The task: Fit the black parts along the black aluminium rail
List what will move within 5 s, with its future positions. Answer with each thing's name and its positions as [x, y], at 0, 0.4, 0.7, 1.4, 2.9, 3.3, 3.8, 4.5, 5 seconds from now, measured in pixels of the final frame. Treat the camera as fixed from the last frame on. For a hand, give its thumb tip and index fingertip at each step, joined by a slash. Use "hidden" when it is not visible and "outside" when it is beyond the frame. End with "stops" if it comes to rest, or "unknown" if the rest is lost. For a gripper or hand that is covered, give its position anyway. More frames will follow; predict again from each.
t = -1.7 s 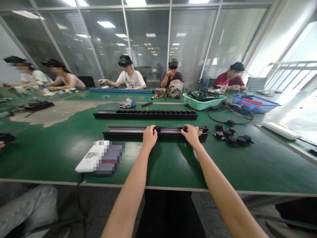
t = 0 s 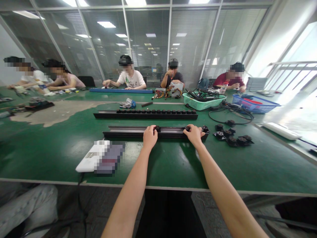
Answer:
small black plastic part: [188, 128] [189, 128] [190, 128] [191, 128] [194, 128] [195, 128] [196, 128] stops
right hand: [185, 130]/[186, 128] [186, 130]/[187, 128] [186, 130]/[188, 128] [188, 130]/[190, 128] [190, 130]/[193, 128] [191, 130]/[194, 128] [192, 130]/[195, 128] stops

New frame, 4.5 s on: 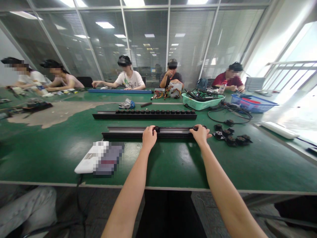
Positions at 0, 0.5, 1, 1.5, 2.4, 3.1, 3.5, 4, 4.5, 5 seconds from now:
small black plastic part: [196, 128] [197, 128] [199, 128] [199, 128] [202, 128] [203, 129] [205, 128] [217, 130] hidden hidden
right hand: [192, 130]/[195, 128] [193, 129]/[196, 128] [195, 130]/[198, 128] [196, 130]/[199, 128] [198, 130]/[201, 128] [200, 130]/[203, 128] [202, 130]/[205, 128] [214, 132]/[217, 129] [217, 129]/[218, 125] [155, 130]/[158, 127]

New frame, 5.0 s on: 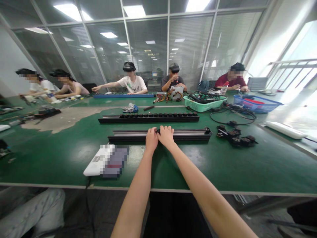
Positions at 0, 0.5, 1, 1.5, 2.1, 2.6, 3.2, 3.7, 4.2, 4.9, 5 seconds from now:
small black plastic part: [159, 131] [162, 131] [165, 131] [166, 131] [168, 131] [169, 131] [170, 131] stops
left hand: [154, 133]/[158, 129] [152, 135]/[158, 129] [156, 134]/[159, 131] [156, 134]/[161, 133] stops
right hand: [159, 133]/[161, 130] [160, 132]/[162, 130] [163, 132]/[164, 130] [164, 132]/[165, 130] [166, 132]/[166, 130] [166, 132]/[169, 131] [168, 132]/[170, 131] stops

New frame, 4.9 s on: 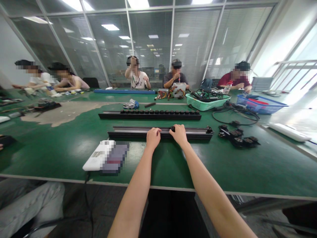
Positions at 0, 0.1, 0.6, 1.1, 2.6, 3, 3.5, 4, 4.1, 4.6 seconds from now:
small black plastic part: [173, 129] [174, 129] [175, 129] [176, 128] [178, 129] [178, 128] [178, 128] [180, 128] stops
right hand: [171, 129]/[173, 129] [172, 129]/[173, 129] [172, 130]/[174, 129] [173, 129]/[175, 129] [175, 130]/[178, 128] [175, 130]/[177, 128] [176, 130]/[178, 128] [178, 129]/[180, 128] stops

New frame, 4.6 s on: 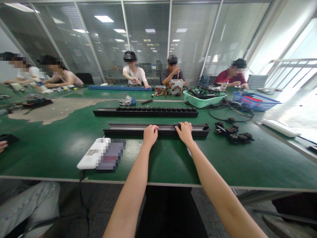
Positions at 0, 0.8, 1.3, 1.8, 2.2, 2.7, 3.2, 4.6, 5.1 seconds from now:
small black plastic part: [179, 126] [183, 126] [184, 126] [185, 126] [186, 126] [187, 126] [187, 126] [193, 126] [195, 126]
right hand: [177, 126]/[178, 125] [180, 127]/[182, 125] [181, 127]/[183, 125] [182, 127]/[185, 125] [182, 127]/[185, 125] [183, 127]/[186, 125] [184, 127]/[187, 126] [189, 126]/[193, 125] [192, 126]/[196, 125]

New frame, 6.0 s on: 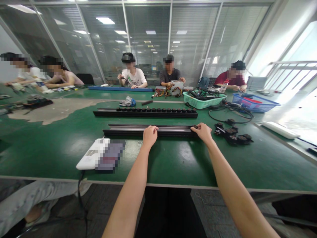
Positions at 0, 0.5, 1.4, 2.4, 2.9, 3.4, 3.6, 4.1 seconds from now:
small black plastic part: [197, 127] [199, 127] [213, 128] [222, 131] hidden hidden hidden hidden
right hand: [192, 128]/[196, 129] [195, 127]/[198, 128] [209, 129]/[213, 129] [223, 132]/[225, 130] [218, 131]/[220, 129] [176, 134]/[178, 125] [170, 137]/[171, 126] [161, 139]/[162, 129]

